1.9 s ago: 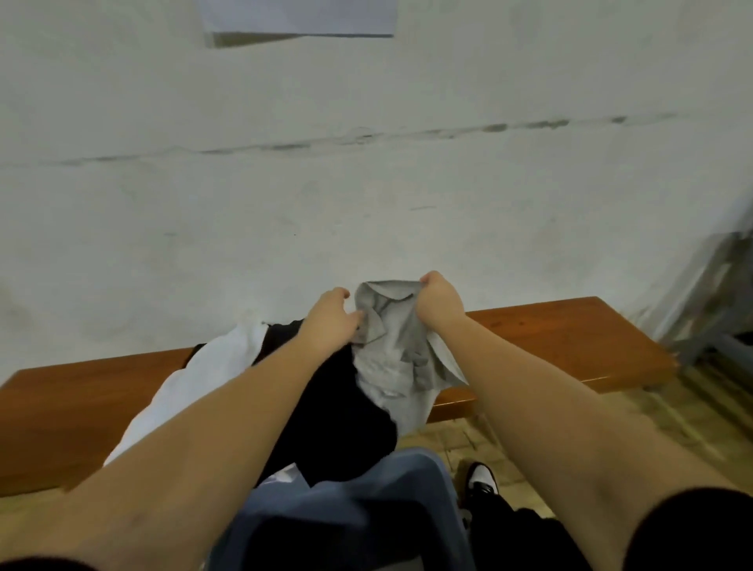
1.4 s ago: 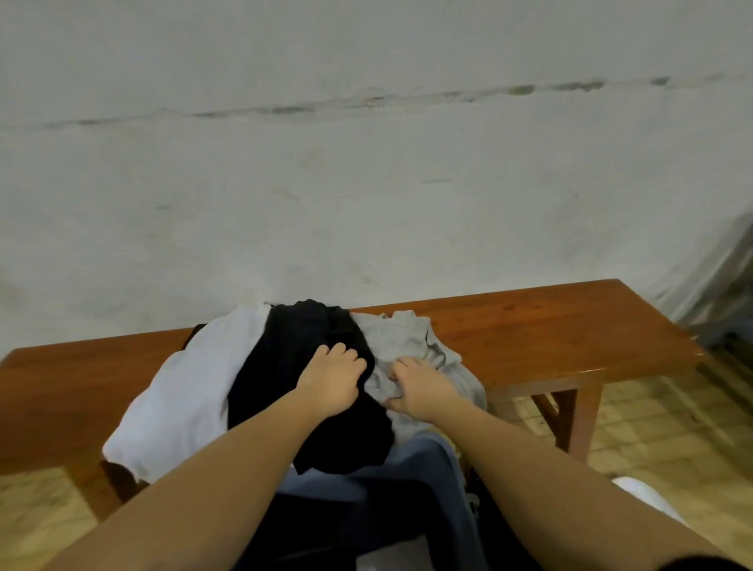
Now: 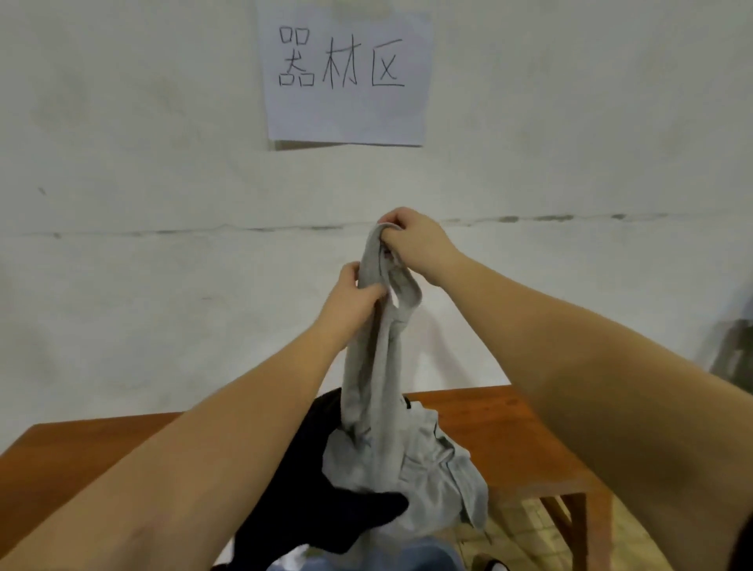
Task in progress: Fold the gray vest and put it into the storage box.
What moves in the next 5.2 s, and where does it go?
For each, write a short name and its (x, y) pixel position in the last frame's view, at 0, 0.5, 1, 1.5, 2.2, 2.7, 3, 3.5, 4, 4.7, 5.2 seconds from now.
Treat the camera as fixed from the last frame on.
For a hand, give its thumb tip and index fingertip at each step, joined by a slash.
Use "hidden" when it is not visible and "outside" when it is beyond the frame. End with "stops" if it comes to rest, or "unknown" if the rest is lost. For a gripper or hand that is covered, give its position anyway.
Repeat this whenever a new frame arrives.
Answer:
gray vest: (376, 383) (367, 385) (372, 309) (394, 331) (417, 306) (337, 342) (297, 345) (295, 392) (310, 487) (283, 539) outside
left hand: (382, 289)/(371, 271) (343, 229)/(357, 227) (309, 97)/(307, 96) outside/(258, 26) (172, 90)/(212, 87) outside/(179, 32) outside (170, 3)/(190, 30) (278, 207)/(290, 227) (233, 267)/(245, 296) (314, 455)/(309, 445)
right hand: (390, 228)/(380, 227) (367, 317)/(372, 311) (472, 136)/(465, 134) outside outside (464, 104)/(475, 105) (444, 76)/(430, 38) (349, 73)/(373, 77) (305, 302)/(306, 294) (355, 433)/(343, 417) (364, 453)/(339, 451)

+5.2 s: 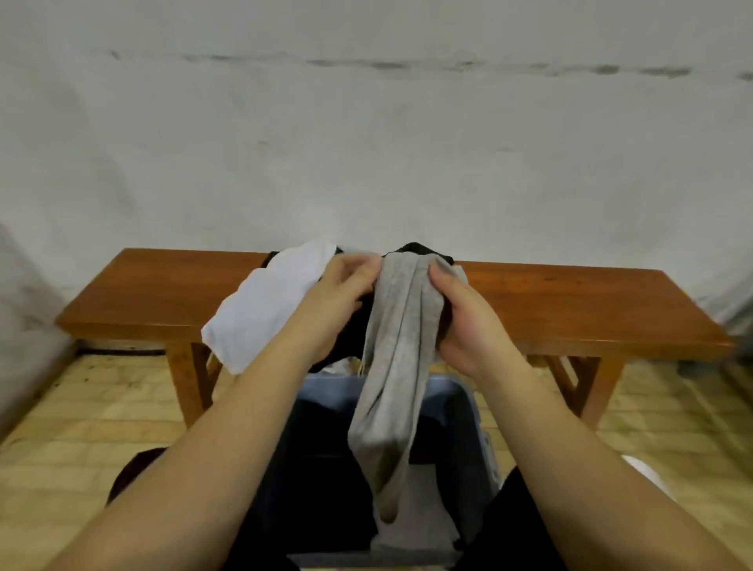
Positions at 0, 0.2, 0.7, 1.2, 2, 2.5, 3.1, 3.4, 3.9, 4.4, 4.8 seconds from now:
gray vest: (394, 365) (397, 381) (390, 364) (373, 352) (371, 352) (375, 347) (377, 351) (384, 369) (393, 368) (401, 342) (400, 320)
left hand: (385, 261)/(375, 263) (383, 370)/(382, 357) (301, 352)/(309, 349) (231, 281)/(237, 282) (216, 294)/(239, 290) (229, 294)/(224, 302) (184, 196)/(229, 202) (385, 219)/(400, 230) (423, 262)/(415, 223) (393, 337)/(385, 322) (322, 278)/(321, 282)
right hand: (427, 267)/(404, 265) (436, 277)/(406, 278) (477, 297)/(458, 296) (536, 287)/(527, 297) (520, 304)/(513, 293) (536, 296)/(536, 297) (557, 196)/(549, 210) (399, 250)/(405, 242) (388, 271)/(376, 222) (418, 248)/(434, 245) (461, 258)/(479, 258)

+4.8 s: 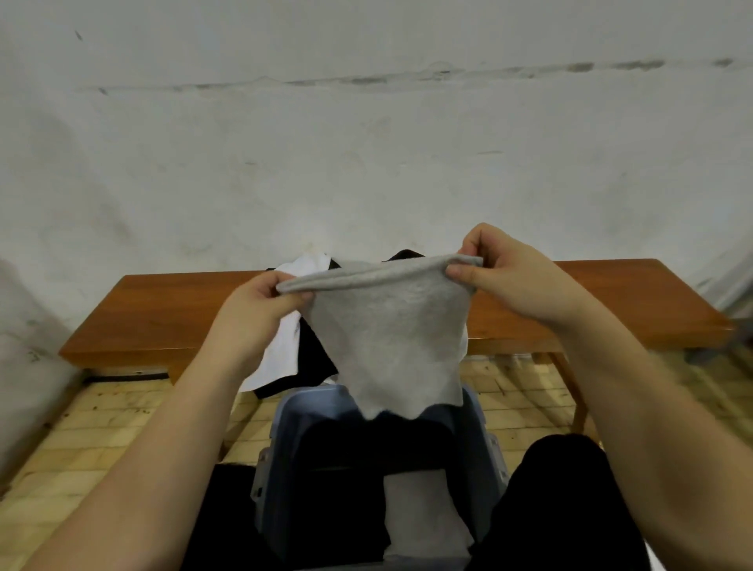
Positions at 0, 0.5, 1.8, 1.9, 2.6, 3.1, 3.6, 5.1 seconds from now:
gray vest: (388, 330) (375, 311) (408, 256) (407, 280) (408, 311) (409, 315) (412, 315) (353, 461)
left hand: (310, 293)/(309, 297) (290, 232)/(308, 226) (362, 207)/(365, 204) (368, 249)/(373, 248) (385, 353)/(366, 348) (362, 340)/(368, 337) (386, 333)/(383, 337) (310, 467)/(306, 469)
right hand: (443, 265)/(461, 264) (446, 274)/(458, 274) (466, 208)/(456, 209) (469, 253)/(461, 249) (455, 359)/(448, 354) (454, 359)/(449, 357) (456, 357)/(456, 356) (392, 464)/(394, 468)

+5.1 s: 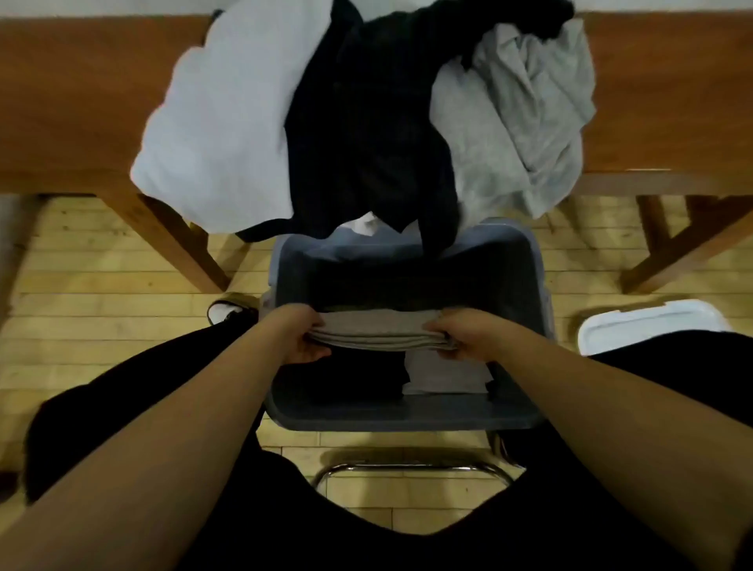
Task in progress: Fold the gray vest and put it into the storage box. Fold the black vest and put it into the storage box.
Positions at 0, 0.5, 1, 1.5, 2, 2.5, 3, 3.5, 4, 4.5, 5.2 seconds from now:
gray vest: (376, 328) (356, 341) (356, 343) (353, 362) (353, 362) (353, 362) hidden hidden hidden hidden hidden
black vest: (382, 124) (382, 124) (382, 124) (382, 124) (389, 98) (388, 87) outside hidden hidden hidden hidden
left hand: (322, 329)/(317, 327) (318, 364)/(310, 366) (316, 366)/(308, 366) (337, 289)/(340, 297) (378, 192)/(355, 117) (369, 152)/(362, 138) outside unknown
right hand: (424, 329)/(425, 333) (398, 365)/(398, 360) (406, 371)/(414, 367) (400, 307)/(396, 313) (406, 212)/(403, 135) (405, 165)/(407, 162) outside unknown

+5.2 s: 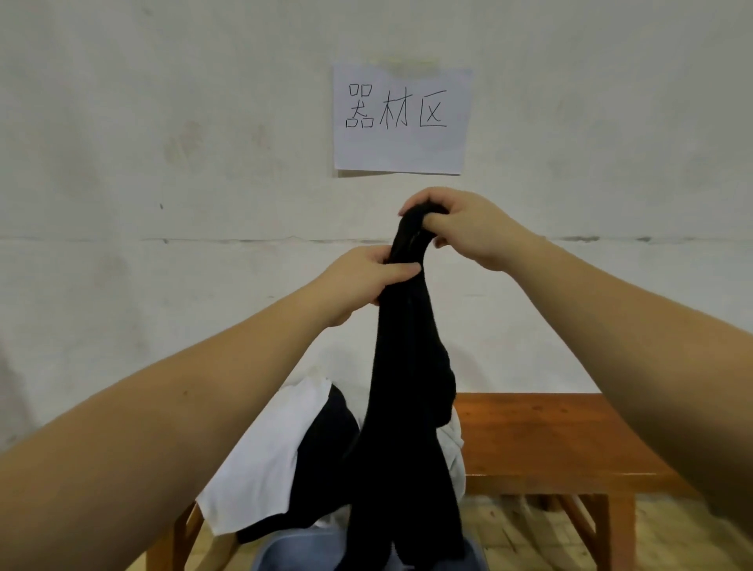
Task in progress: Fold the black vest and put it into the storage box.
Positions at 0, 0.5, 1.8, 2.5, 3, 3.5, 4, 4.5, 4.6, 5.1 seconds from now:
black vest: (406, 400) (355, 395) (339, 416) (376, 385) (369, 409) (362, 419) (366, 434) (367, 427) (366, 425) (372, 452)
left hand: (416, 266)/(417, 269) (359, 234)/(375, 233) (372, 263)/(366, 268) (333, 355)/(338, 364) (290, 319)/(276, 330) (281, 282)/(285, 288) (284, 290)/(296, 274) (275, 280)/(284, 282) (280, 270)/(287, 273) (380, 305)/(388, 307)
right hand: (427, 221)/(401, 214) (392, 339)/(388, 337) (375, 255)/(342, 221) (386, 213)/(389, 202) (449, 240)/(433, 243) (442, 264)/(436, 259) (443, 288)/(429, 270) (447, 274)/(452, 279) (440, 273)/(451, 281) (365, 260)/(383, 281)

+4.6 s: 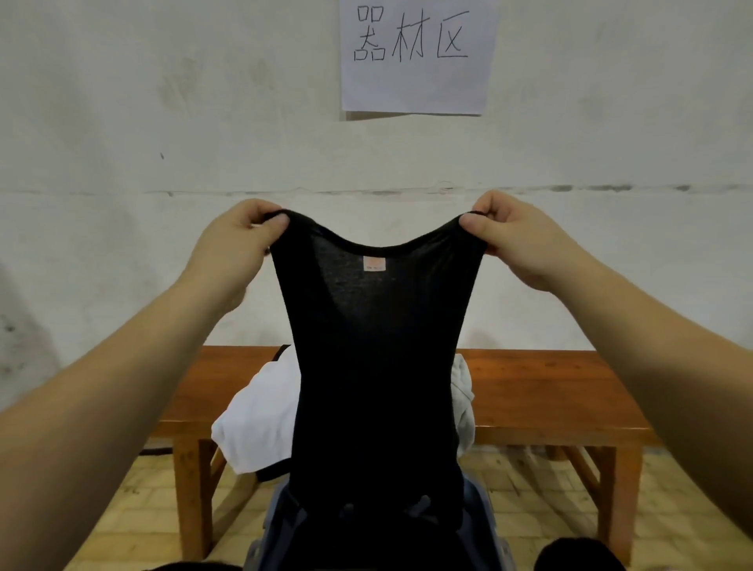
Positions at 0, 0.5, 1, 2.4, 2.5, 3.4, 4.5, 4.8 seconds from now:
black vest: (376, 377) (384, 403) (372, 402) (376, 454) (375, 447) (359, 450) (375, 448) (374, 431)
left hand: (284, 216)/(292, 219) (391, 252)/(400, 254) (350, 249)/(364, 245) (363, 387)/(363, 383) (379, 460)/(357, 418) (248, 369)/(251, 365) (230, 370)/(243, 365) (224, 369)/(226, 368)
right hand: (457, 218)/(469, 227) (375, 202)/(395, 226) (391, 460)/(387, 451) (399, 371)/(389, 364) (395, 368)/(386, 360) (486, 367)/(478, 368) (526, 373)/(510, 358) (523, 366)/(514, 367)

